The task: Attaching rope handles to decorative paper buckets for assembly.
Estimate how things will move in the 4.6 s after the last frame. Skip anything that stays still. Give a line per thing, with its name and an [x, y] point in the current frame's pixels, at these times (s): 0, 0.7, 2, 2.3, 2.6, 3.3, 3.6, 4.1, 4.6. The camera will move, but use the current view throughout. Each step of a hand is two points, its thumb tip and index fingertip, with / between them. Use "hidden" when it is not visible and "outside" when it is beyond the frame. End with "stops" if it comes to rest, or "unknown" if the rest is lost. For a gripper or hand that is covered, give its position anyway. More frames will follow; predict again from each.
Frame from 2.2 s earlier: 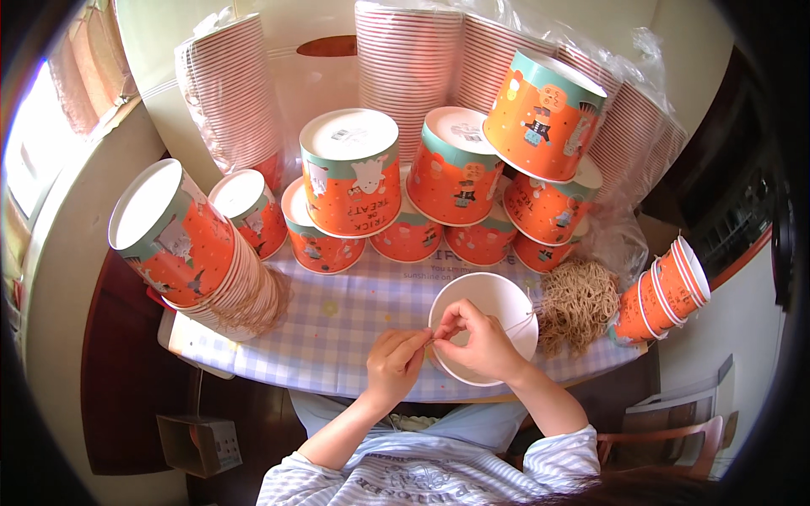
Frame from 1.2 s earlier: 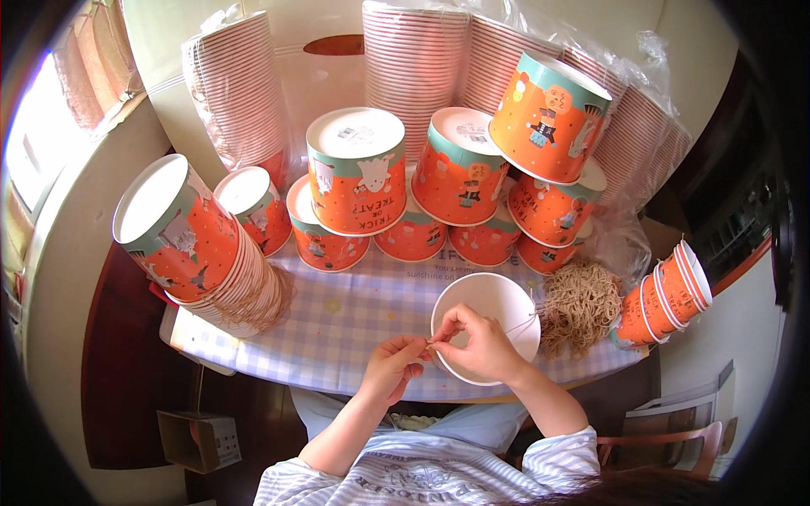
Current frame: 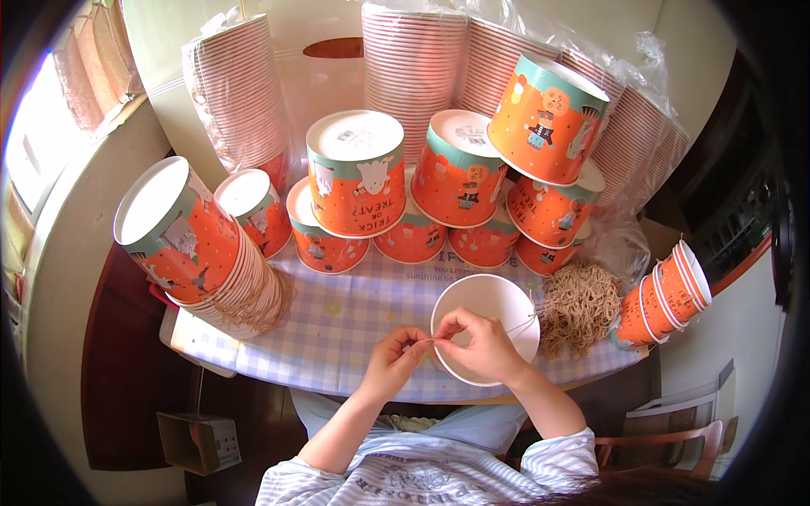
paper bucket with white interior: [485, 330] [483, 332] [482, 329] [481, 331] [481, 330] [477, 330] [473, 327] stops
piece of tan twine: [519, 326] [518, 325] [518, 324] [518, 326] [518, 324] [514, 323] [512, 321] [511, 321] [502, 328]
left hand: [425, 341]/[427, 339] [420, 343]/[428, 345] [427, 346]/[423, 344] [427, 346]/[426, 345] [429, 340]/[429, 342] [424, 335]/[423, 332] [420, 340]/[418, 332] [420, 345]/[416, 339] [415, 360]/[411, 354]
right hand: [437, 344]/[444, 330] [434, 358]/[430, 342] [442, 332]/[441, 332] [441, 333]/[440, 333] [440, 334]/[440, 332] [439, 344]/[441, 342] [437, 339]/[437, 338] [430, 334]/[431, 316] [432, 382]/[431, 376]

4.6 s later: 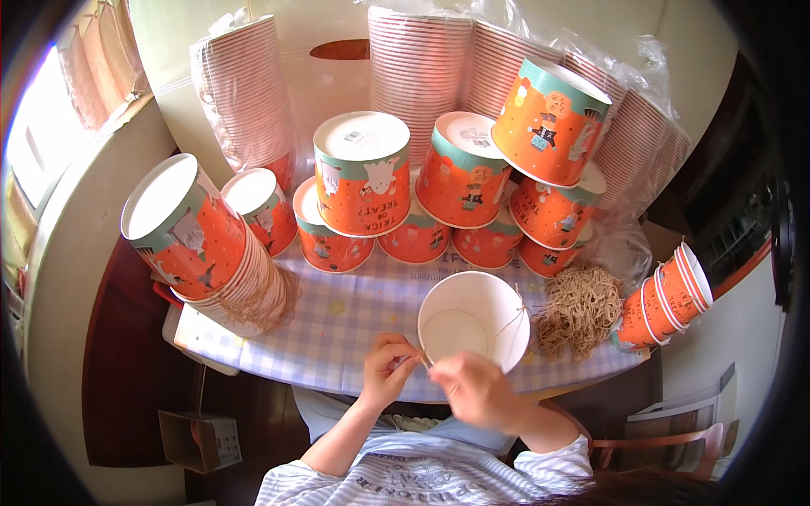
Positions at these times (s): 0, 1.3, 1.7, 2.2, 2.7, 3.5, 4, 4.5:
paper bucket with white interior: [473, 325] [464, 321] [463, 319] [436, 316] [434, 339] [437, 330] stops
piece of tan twine: [506, 328] [507, 324] [506, 331] [467, 374] [423, 383] [409, 338] [393, 337] [391, 339]
left hand: [420, 358]/[416, 353] [425, 365]/[423, 364] [419, 357]/[415, 354] [374, 311]/[367, 300] [398, 351]/[399, 354] [447, 386]/[452, 372] [446, 389]/[445, 384] [444, 394]/[446, 385]
right hand: [437, 379]/[436, 373] [439, 399]/[434, 394] [437, 399]/[439, 392] [458, 392]/[456, 384] [471, 348]/[467, 321] [465, 385]/[465, 379] [467, 389]/[468, 379] [459, 394]/[465, 386]

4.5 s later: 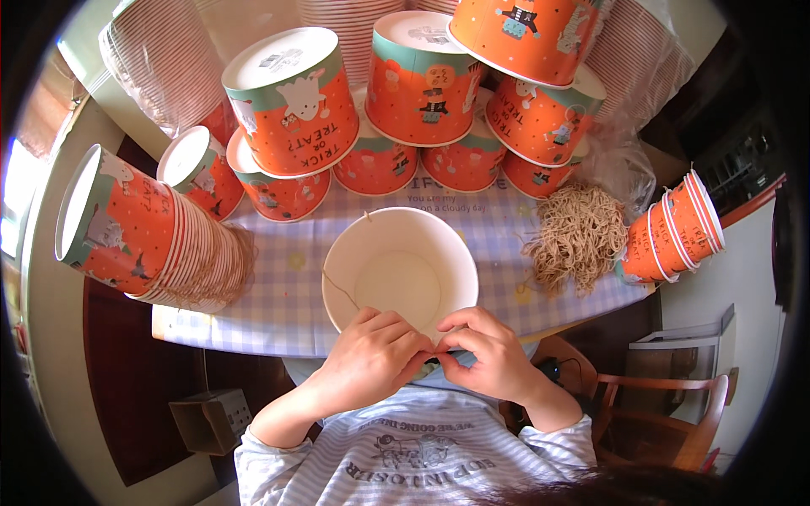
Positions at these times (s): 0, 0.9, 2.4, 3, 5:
piece of tan twine: [351, 299] [361, 312] [364, 309] stops

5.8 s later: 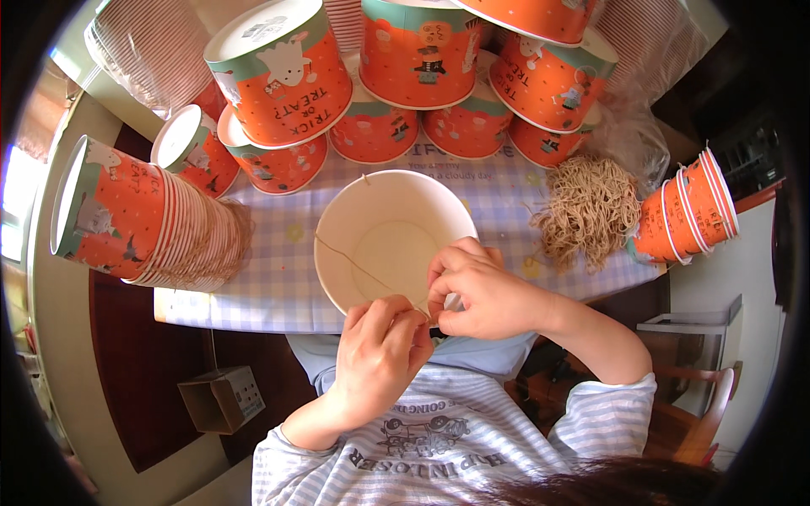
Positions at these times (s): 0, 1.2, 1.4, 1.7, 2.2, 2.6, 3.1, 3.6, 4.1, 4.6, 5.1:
piece of tan twine: [366, 273] [365, 275] [365, 274] [363, 275] [362, 277] [363, 278] [356, 281] [354, 289] [355, 290] [352, 303] [359, 317]
left hand: [414, 331]/[420, 322] [421, 332]/[421, 326] [422, 334]/[423, 323] [420, 333]/[421, 324] [417, 336]/[418, 325] [417, 335]/[417, 327] [423, 335]/[426, 327] [399, 341]/[405, 334] [399, 353]/[401, 348] [402, 356]/[408, 349] [392, 367]/[396, 370]
right hand: [441, 323]/[440, 316] [439, 321]/[439, 315] [438, 322]/[438, 314] [438, 320]/[439, 311] [448, 332]/[442, 317] [443, 329]/[443, 323] [441, 331]/[442, 323] [441, 334]/[437, 318] [436, 350]/[434, 348] [435, 379]/[438, 373] [427, 350]/[414, 342]

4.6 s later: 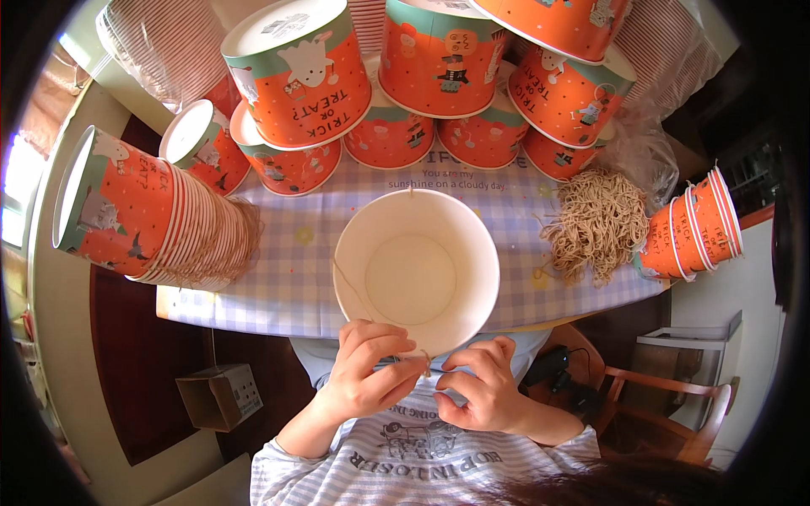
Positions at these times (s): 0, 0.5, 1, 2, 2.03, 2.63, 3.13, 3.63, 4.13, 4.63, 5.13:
piece of tan twine: [364, 311] [371, 326] [437, 355] [500, 265] [492, 267] [484, 280] [486, 278] [485, 277] [483, 278] [484, 276] [486, 270]
left hand: [412, 366]/[420, 359] [402, 376]/[408, 380] [424, 408]/[438, 399] [472, 303]/[474, 292] [473, 301]/[475, 290] [475, 295]/[475, 285] [475, 292]/[476, 282] [475, 293]/[476, 283] [473, 292]/[474, 283] [474, 291]/[476, 278] [473, 286]/[474, 273]
right hand: [443, 390]/[447, 383] [437, 361]/[426, 353] [458, 312]/[466, 308] [515, 284]/[512, 278] [516, 292]/[519, 280] [486, 294]/[493, 290] [486, 291]/[496, 285] [483, 294]/[492, 286] [477, 290]/[485, 284] [481, 288]/[490, 278] [491, 279]/[496, 273]

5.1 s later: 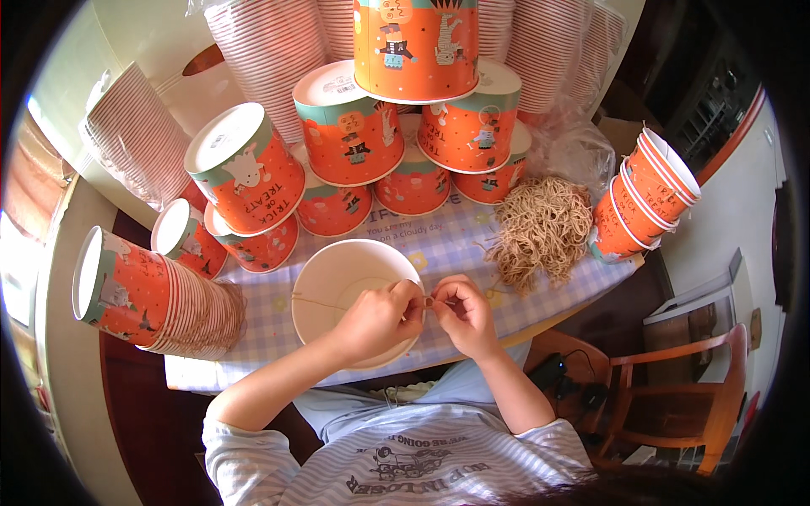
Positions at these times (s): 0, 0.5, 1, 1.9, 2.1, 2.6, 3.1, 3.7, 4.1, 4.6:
piece of tan twine: [424, 300] [419, 300] [421, 293] [414, 300] [413, 301] [416, 299] [410, 300] [427, 297] [414, 280] [406, 273]
left hand: [415, 315]/[413, 305] [411, 310]/[407, 298] [413, 290]/[411, 286] [400, 280]/[399, 281] [397, 280]/[395, 282] [410, 291]/[404, 281] [405, 290]/[400, 275] [416, 292]/[420, 276] [421, 297]/[423, 304] [411, 285]/[419, 298]
right hand: [431, 307]/[435, 301] [426, 314]/[431, 308] [427, 302]/[430, 294] [425, 303]/[422, 297] [429, 302]/[429, 301] [431, 310]/[431, 295] [427, 310]/[430, 300] [467, 289]/[469, 287] [423, 280]/[403, 262] [428, 284]/[414, 264]

